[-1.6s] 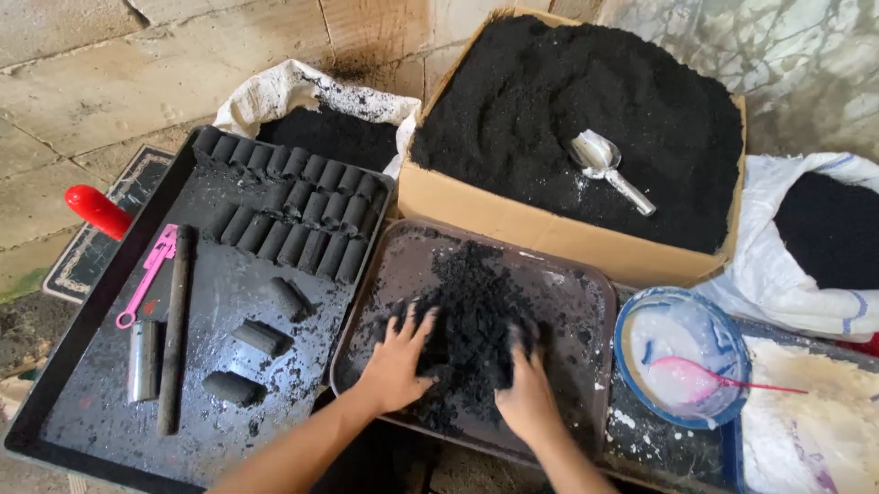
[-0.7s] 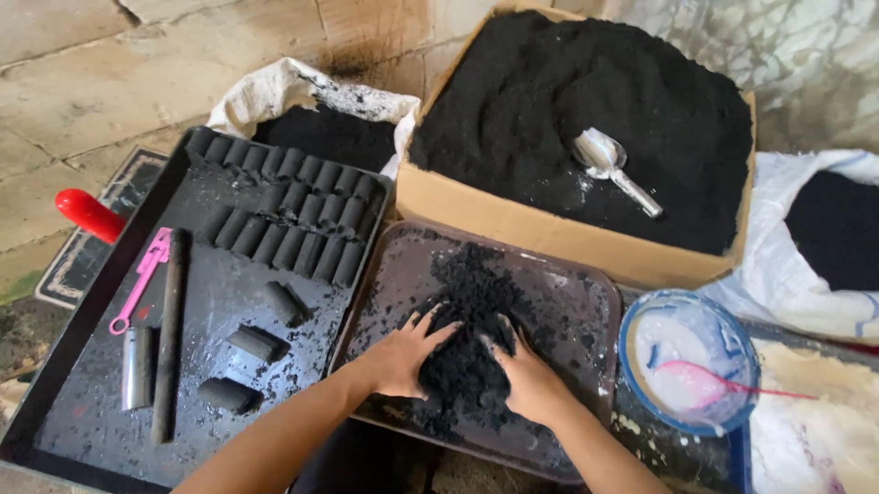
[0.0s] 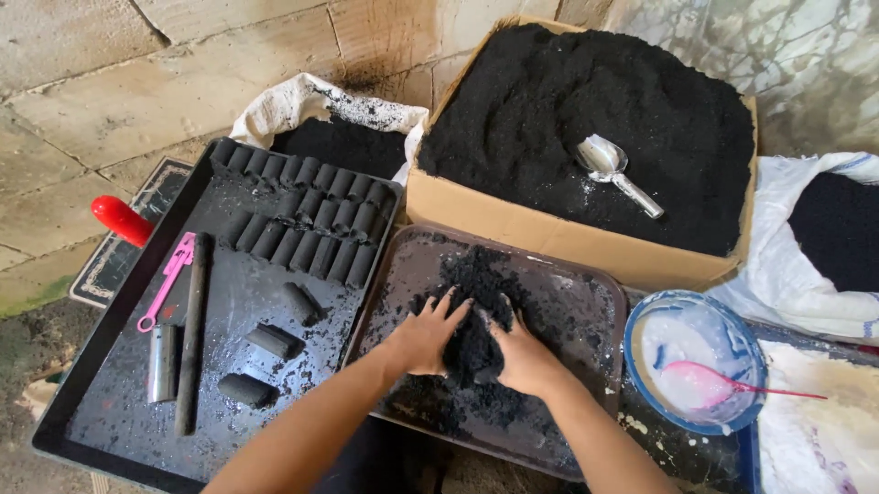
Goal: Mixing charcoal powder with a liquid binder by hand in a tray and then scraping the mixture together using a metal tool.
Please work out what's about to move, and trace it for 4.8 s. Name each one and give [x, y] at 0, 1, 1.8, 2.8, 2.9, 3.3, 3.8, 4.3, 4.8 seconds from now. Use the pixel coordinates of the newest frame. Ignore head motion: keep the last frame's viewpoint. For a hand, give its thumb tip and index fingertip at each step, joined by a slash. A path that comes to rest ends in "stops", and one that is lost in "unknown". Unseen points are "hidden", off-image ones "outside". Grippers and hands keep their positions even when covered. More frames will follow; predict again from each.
left hand: [445, 377]/[470, 306] [459, 339]/[471, 287] [455, 363]/[470, 292] [450, 316]/[462, 277] [440, 333]/[465, 284] [446, 320]/[453, 297] [444, 343]/[438, 280] [447, 360]/[457, 309] [458, 318]/[455, 303]
right hand: [503, 366]/[494, 317] [501, 326]/[483, 306] [503, 356]/[485, 321] [503, 342]/[509, 295] [506, 359]/[508, 302] [515, 336]/[505, 311] [482, 327]/[472, 295] [494, 355]/[479, 325] [524, 329]/[511, 299]

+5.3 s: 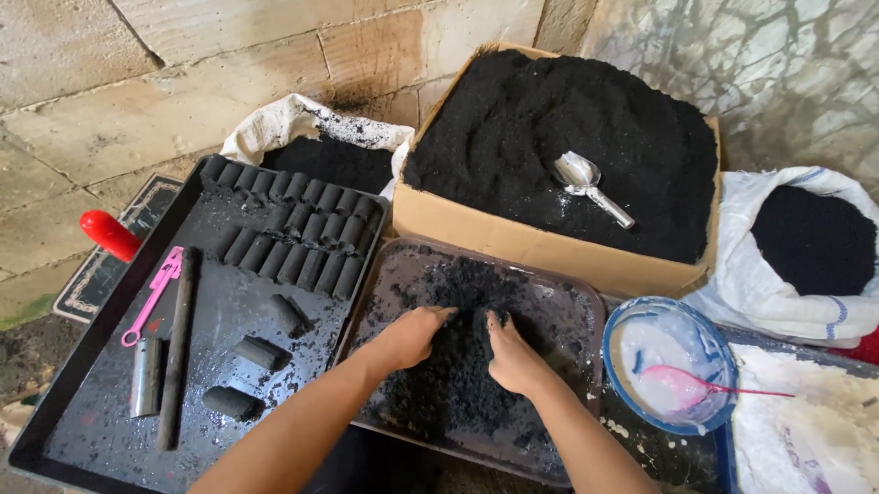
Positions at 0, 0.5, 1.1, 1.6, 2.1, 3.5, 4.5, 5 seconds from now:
left hand: [422, 339]/[450, 310] [436, 377]/[454, 329] [460, 360]/[461, 298] [459, 350]/[472, 317] [449, 366]/[464, 312] [445, 329]/[446, 297] [424, 322]/[442, 297] [438, 335]/[437, 296]
right hand: [499, 367]/[492, 316] [494, 388]/[484, 337] [474, 347]/[483, 315] [489, 362]/[489, 324] [489, 367]/[483, 324] [486, 343]/[488, 340] [502, 336]/[494, 309] [487, 352]/[496, 310]

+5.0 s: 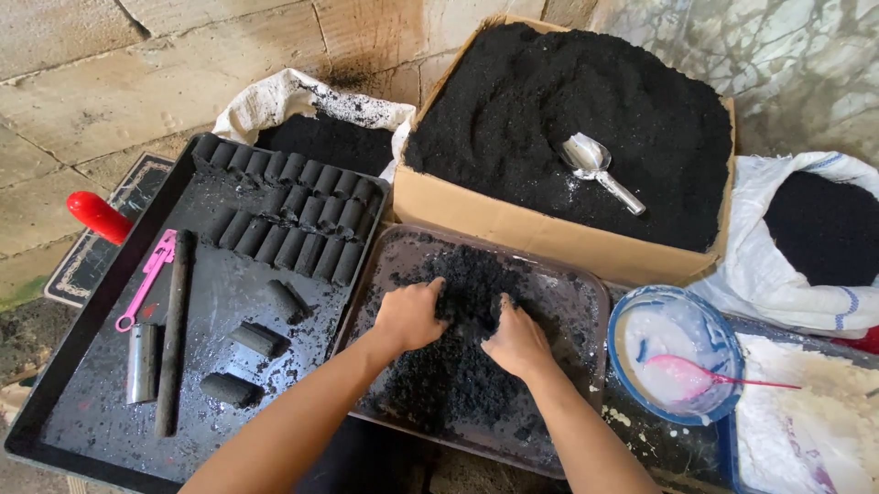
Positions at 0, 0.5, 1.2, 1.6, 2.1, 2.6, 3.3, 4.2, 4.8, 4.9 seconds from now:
damp black charcoal mixture: [461, 333] [463, 329] [460, 332] [460, 330] [461, 322] [459, 329] [457, 328] [459, 327] [463, 315] [465, 318]
left hand: [441, 323]/[440, 283] [435, 350]/[430, 286] [452, 353]/[449, 287] [441, 309]/[455, 275] [431, 393]/[454, 318] [431, 343]/[451, 311] [439, 373]/[442, 296] [437, 353]/[449, 298] [469, 360]/[434, 285] [458, 350]/[439, 277]
right hand: [491, 342]/[501, 299] [509, 314]/[492, 296] [493, 332]/[469, 302] [494, 312]/[482, 278] [495, 390]/[462, 332] [489, 343]/[472, 323] [476, 350]/[468, 315] [497, 351]/[477, 315] [469, 331]/[489, 302] [491, 328]/[497, 296]

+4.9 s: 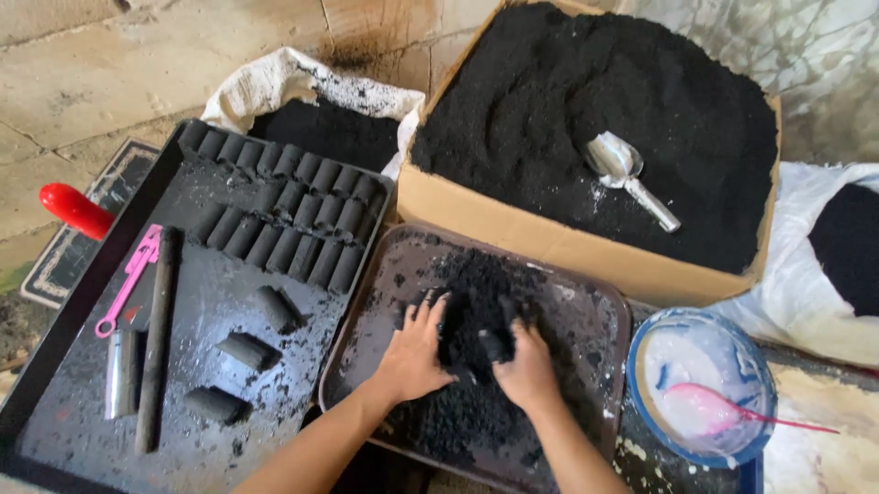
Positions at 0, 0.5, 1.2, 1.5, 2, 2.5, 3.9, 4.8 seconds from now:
damp black charcoal mixture: [471, 343] [466, 342] [465, 352] [469, 354] [466, 365] [466, 363] [466, 356] [465, 371]
left hand: [463, 381]/[443, 297] [467, 279]/[468, 253] [463, 350]/[465, 315] [442, 325]/[467, 288] [452, 336]/[458, 297] [446, 331]/[456, 307] [454, 379]/[464, 315] [447, 352]/[451, 323]
right hand: [499, 353]/[507, 317] [480, 303]/[476, 272] [496, 354]/[487, 326] [509, 337]/[503, 302] [505, 355]/[511, 327] [508, 360]/[510, 322] [493, 376]/[487, 327] [501, 385]/[502, 336]

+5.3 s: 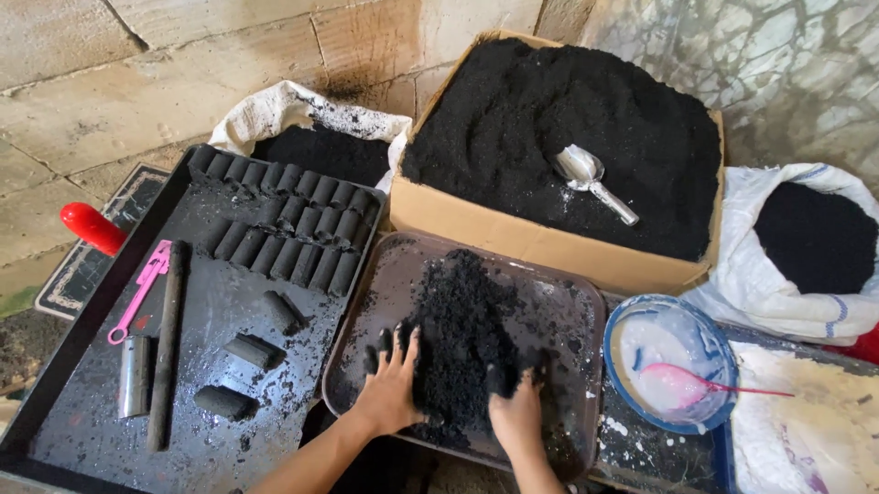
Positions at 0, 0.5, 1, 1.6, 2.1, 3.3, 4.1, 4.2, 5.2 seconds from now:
left hand: [432, 426]/[415, 328] [457, 354]/[455, 301] [445, 335]/[457, 307] [430, 368]/[452, 323] [430, 416]/[422, 330] [437, 384]/[450, 312] [435, 371]/[446, 312] [437, 372]/[445, 313] [441, 431]/[406, 347]
right hand: [493, 389]/[505, 369] [464, 344]/[483, 313] [476, 328]/[474, 315] [484, 370]/[477, 337] [504, 432]/[503, 371] [485, 370]/[466, 322] [468, 370]/[461, 322] [468, 370]/[462, 322] [490, 413]/[518, 389]

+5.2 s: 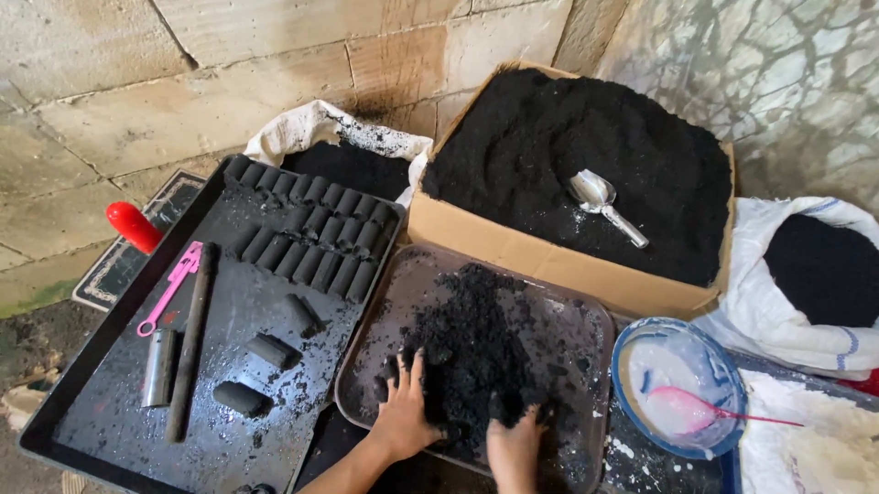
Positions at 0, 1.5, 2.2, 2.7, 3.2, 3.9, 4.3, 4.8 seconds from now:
left hand: [450, 432]/[420, 350] [423, 417]/[439, 324] [435, 365]/[453, 323] [427, 384]/[445, 330] [468, 396]/[463, 312] [437, 411]/[457, 342] [453, 380]/[466, 318] [389, 415]/[430, 332]
right hand: [497, 421]/[525, 401] [500, 411]/[493, 353] [482, 373]/[479, 333] [509, 399]/[492, 342] [478, 383]/[486, 338] [498, 405]/[475, 361] [491, 373]/[488, 326] [542, 441]/[508, 387]

